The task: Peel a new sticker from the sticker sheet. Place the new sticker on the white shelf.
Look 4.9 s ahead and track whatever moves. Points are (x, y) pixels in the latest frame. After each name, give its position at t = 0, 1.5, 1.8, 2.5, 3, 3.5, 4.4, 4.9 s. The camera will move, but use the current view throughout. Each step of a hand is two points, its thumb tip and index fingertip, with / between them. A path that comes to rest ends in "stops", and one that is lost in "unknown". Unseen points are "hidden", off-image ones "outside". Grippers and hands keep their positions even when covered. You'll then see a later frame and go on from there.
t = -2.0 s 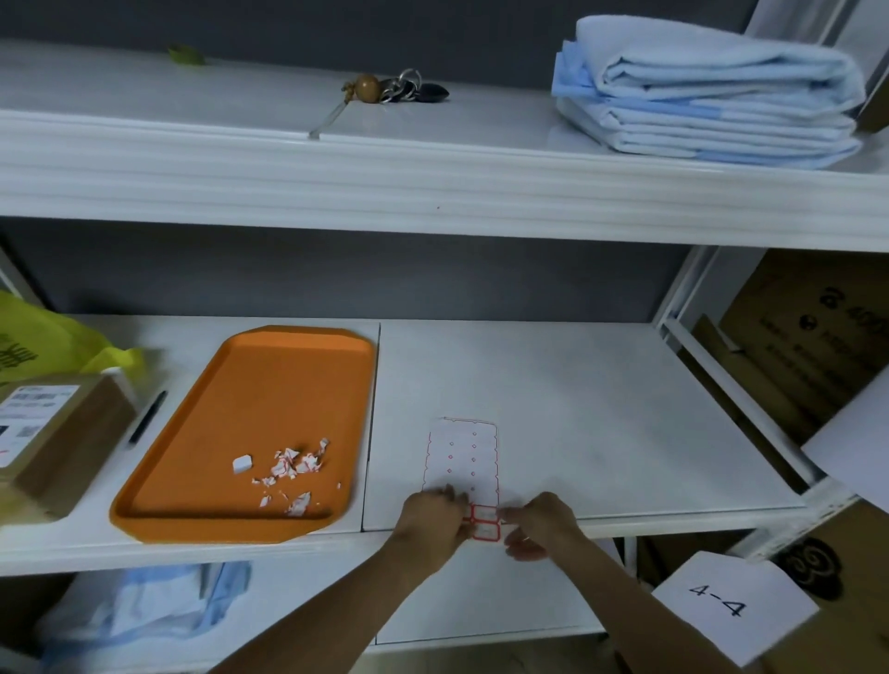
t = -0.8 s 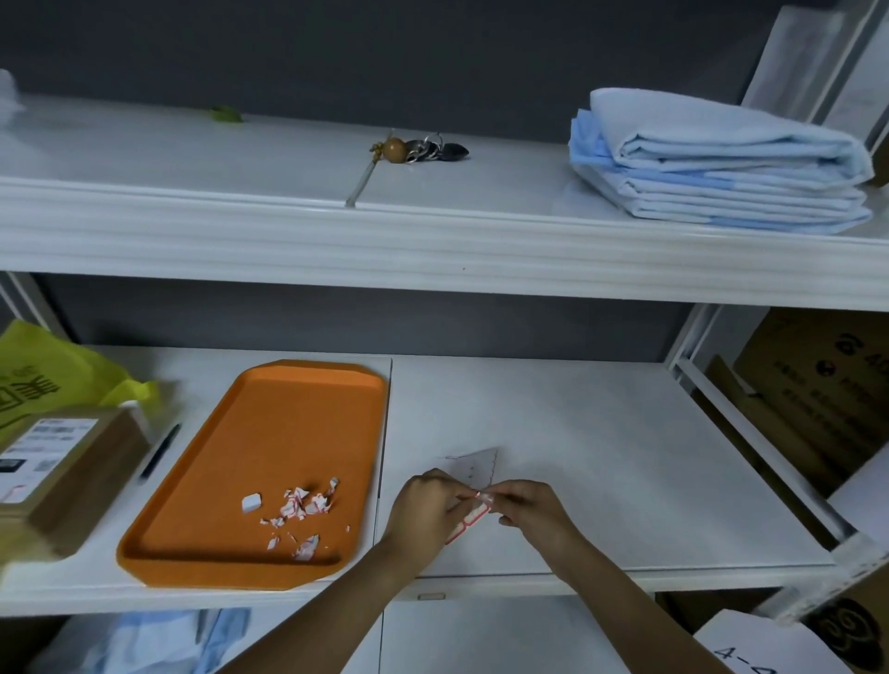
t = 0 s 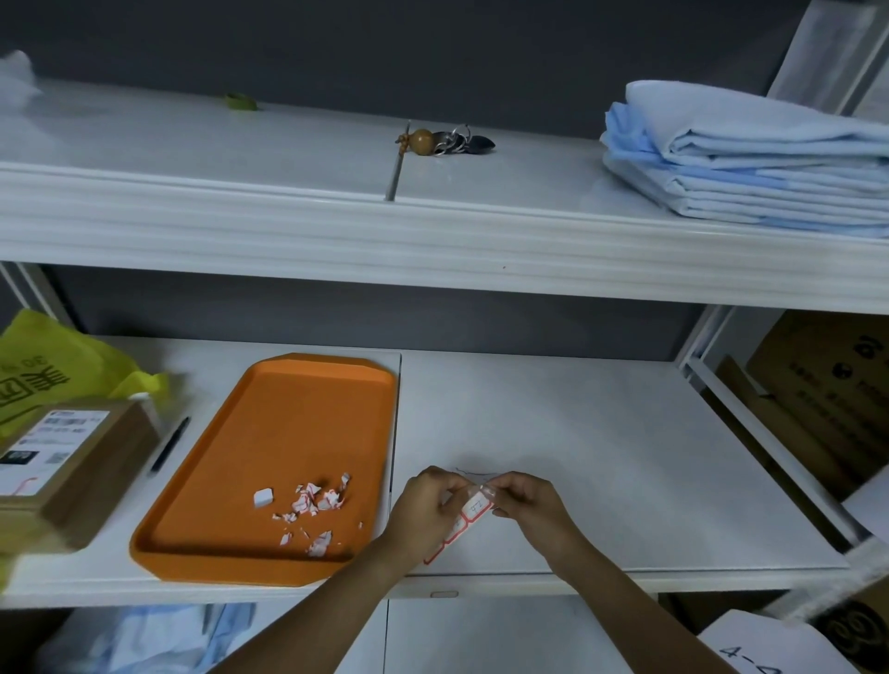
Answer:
red-bordered sticker marked 4-5: (478, 493) (451, 464) (452, 463) (394, 335) (334, 250) stops
left hand: (470, 484)/(471, 484) (451, 462)/(445, 465) (468, 461)/(456, 453) (374, 337)/(331, 327) (303, 232)/(273, 248) (303, 238)/(276, 249) (310, 217)/(244, 250) (303, 226)/(252, 260)
right hand: (484, 490)/(480, 495) (487, 458)/(482, 481) (473, 445)/(470, 460) (430, 332)/(433, 330) (365, 241)/(387, 259) (360, 237)/(386, 267) (375, 231)/(432, 252) (374, 236)/(428, 262)

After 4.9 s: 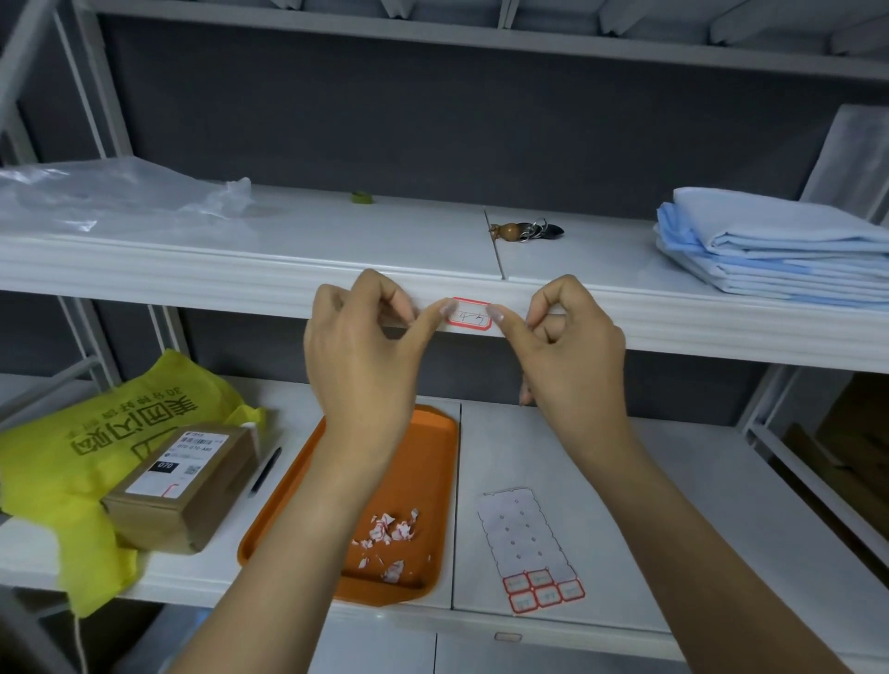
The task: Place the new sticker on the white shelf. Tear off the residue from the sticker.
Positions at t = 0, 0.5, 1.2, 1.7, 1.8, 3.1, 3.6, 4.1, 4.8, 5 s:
left hand: (451, 296)/(413, 318) (465, 306)/(425, 317) (439, 310)/(399, 329) (452, 288)/(411, 315) (469, 288)/(427, 312) (474, 278)/(421, 302) (458, 299)/(414, 325) (444, 345)/(422, 370) (488, 585)/(491, 584) (495, 644)/(489, 587)
right hand: (494, 304)/(532, 322) (476, 315)/(519, 329) (506, 319)/(535, 332) (506, 303)/(543, 307) (493, 300)/(531, 306) (495, 293)/(527, 293) (483, 309)/(525, 304) (510, 366)/(534, 366) (520, 618)/(528, 611) (515, 656)/(523, 621)

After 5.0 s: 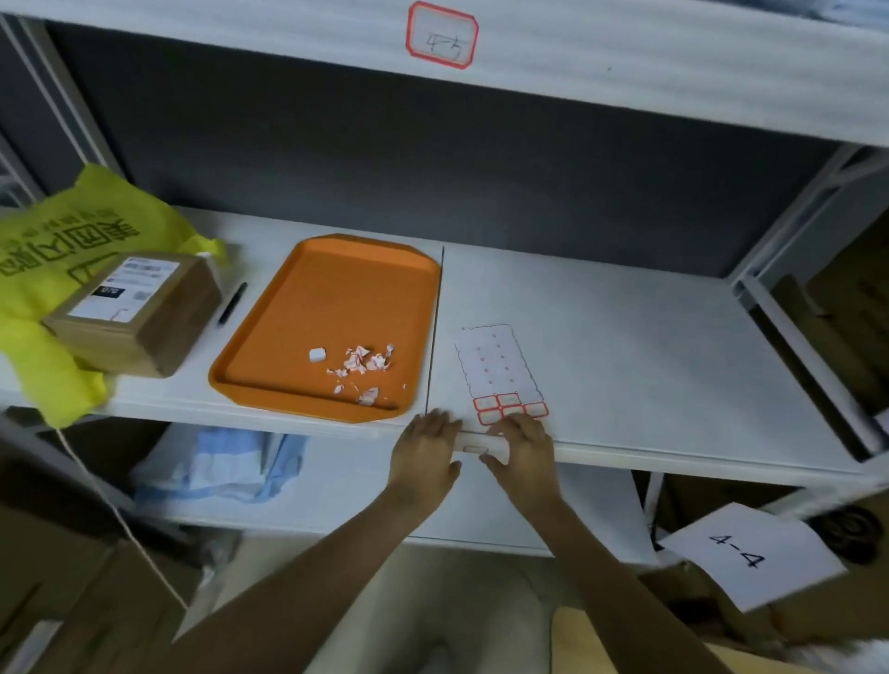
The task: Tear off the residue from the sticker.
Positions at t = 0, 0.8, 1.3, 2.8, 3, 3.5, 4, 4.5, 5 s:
left hand: (463, 452)/(461, 408) (478, 443)/(476, 442) (474, 448)/(465, 434) (484, 455)/(477, 452) (486, 454)/(483, 451) (488, 454)/(486, 449) (492, 453)/(487, 446) (494, 449)/(487, 448) (489, 453)/(478, 441)

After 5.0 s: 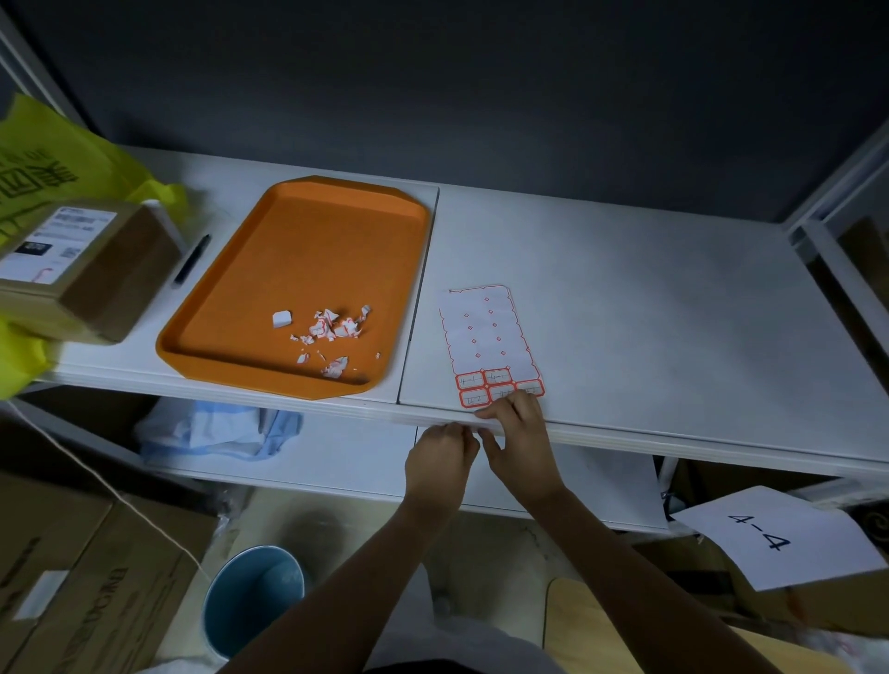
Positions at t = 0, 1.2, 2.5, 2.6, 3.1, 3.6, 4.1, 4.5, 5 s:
left hand: (472, 434)/(463, 418) (440, 441)/(439, 441) (441, 435)/(451, 435) (440, 436)/(451, 436) (445, 428)/(452, 434) (452, 426)/(454, 434) stops
right hand: (476, 436)/(485, 411) (448, 428)/(483, 408) (450, 430)/(474, 410) (450, 432)/(472, 409) (460, 438)/(475, 408) stops

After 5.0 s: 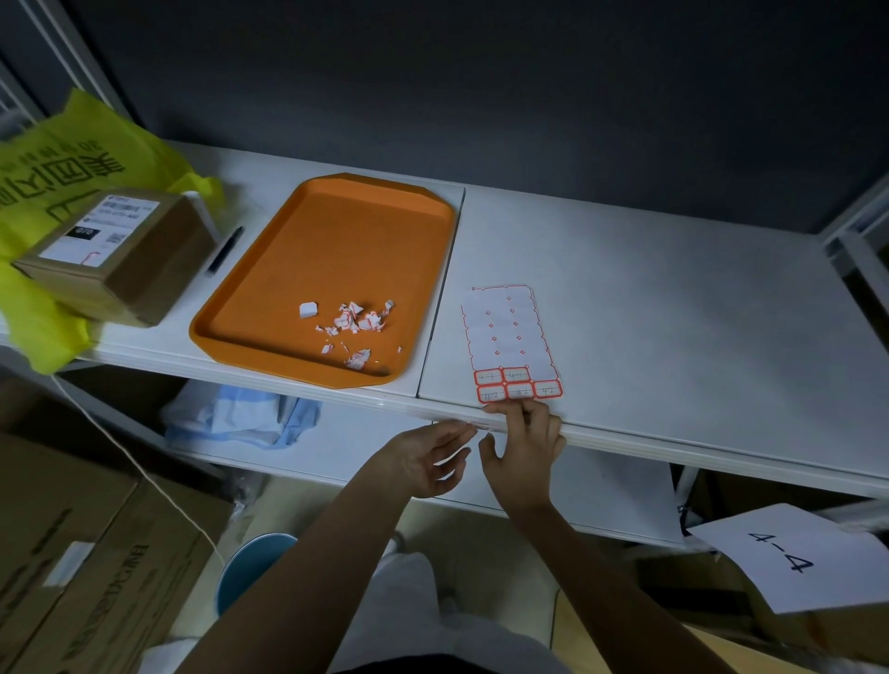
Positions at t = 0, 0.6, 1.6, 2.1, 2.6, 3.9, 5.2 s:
right hand: (483, 438)/(495, 409) (482, 436)/(495, 408) (484, 434)/(496, 407) (484, 438)/(494, 409) (486, 438)/(495, 409) (493, 439)/(490, 435) (481, 434)/(478, 444)

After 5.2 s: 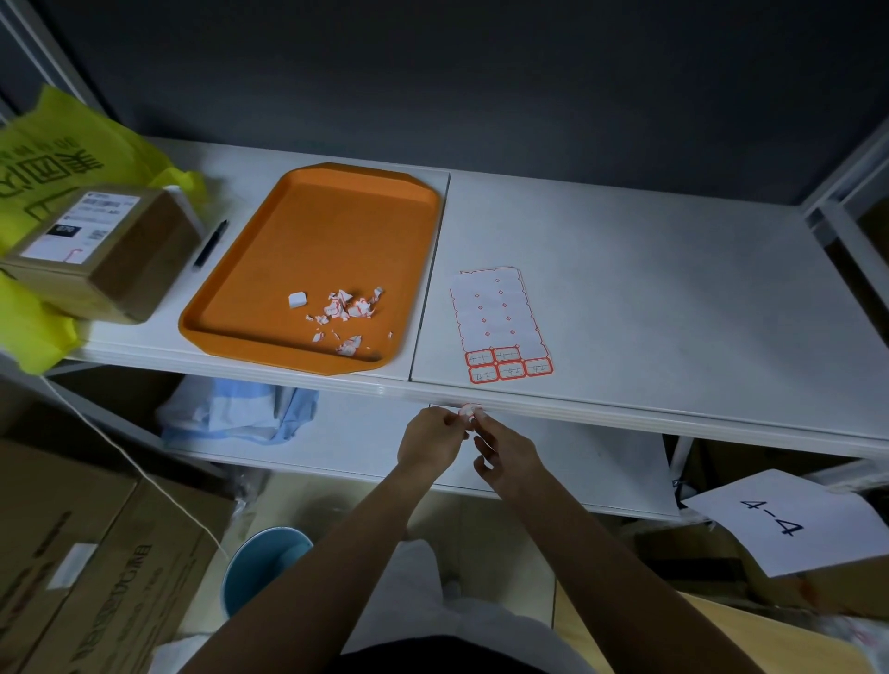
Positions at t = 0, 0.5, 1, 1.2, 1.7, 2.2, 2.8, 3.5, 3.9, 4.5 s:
small faded sticker residue: (468, 413) (469, 411) (469, 411) (470, 412) (445, 416) (448, 421) (452, 424) (459, 422) (466, 424) (450, 417)
left hand: (466, 410)/(464, 422) (474, 408)/(468, 405) (471, 408)/(468, 409) (471, 410)/(468, 416) (451, 411)/(447, 424) (452, 413)/(448, 426) (453, 413)/(449, 425) (461, 416)/(459, 426) (470, 418)/(463, 429) (453, 410)/(446, 424)
right hand: (474, 414)/(471, 424) (473, 412)/(476, 421) (479, 412)/(481, 422) (479, 412)/(481, 422) (478, 405)/(483, 409) (475, 407)/(480, 414) (476, 408)/(481, 417) (472, 426)/(474, 432) (469, 431)/(469, 440) (477, 407)/(477, 405)

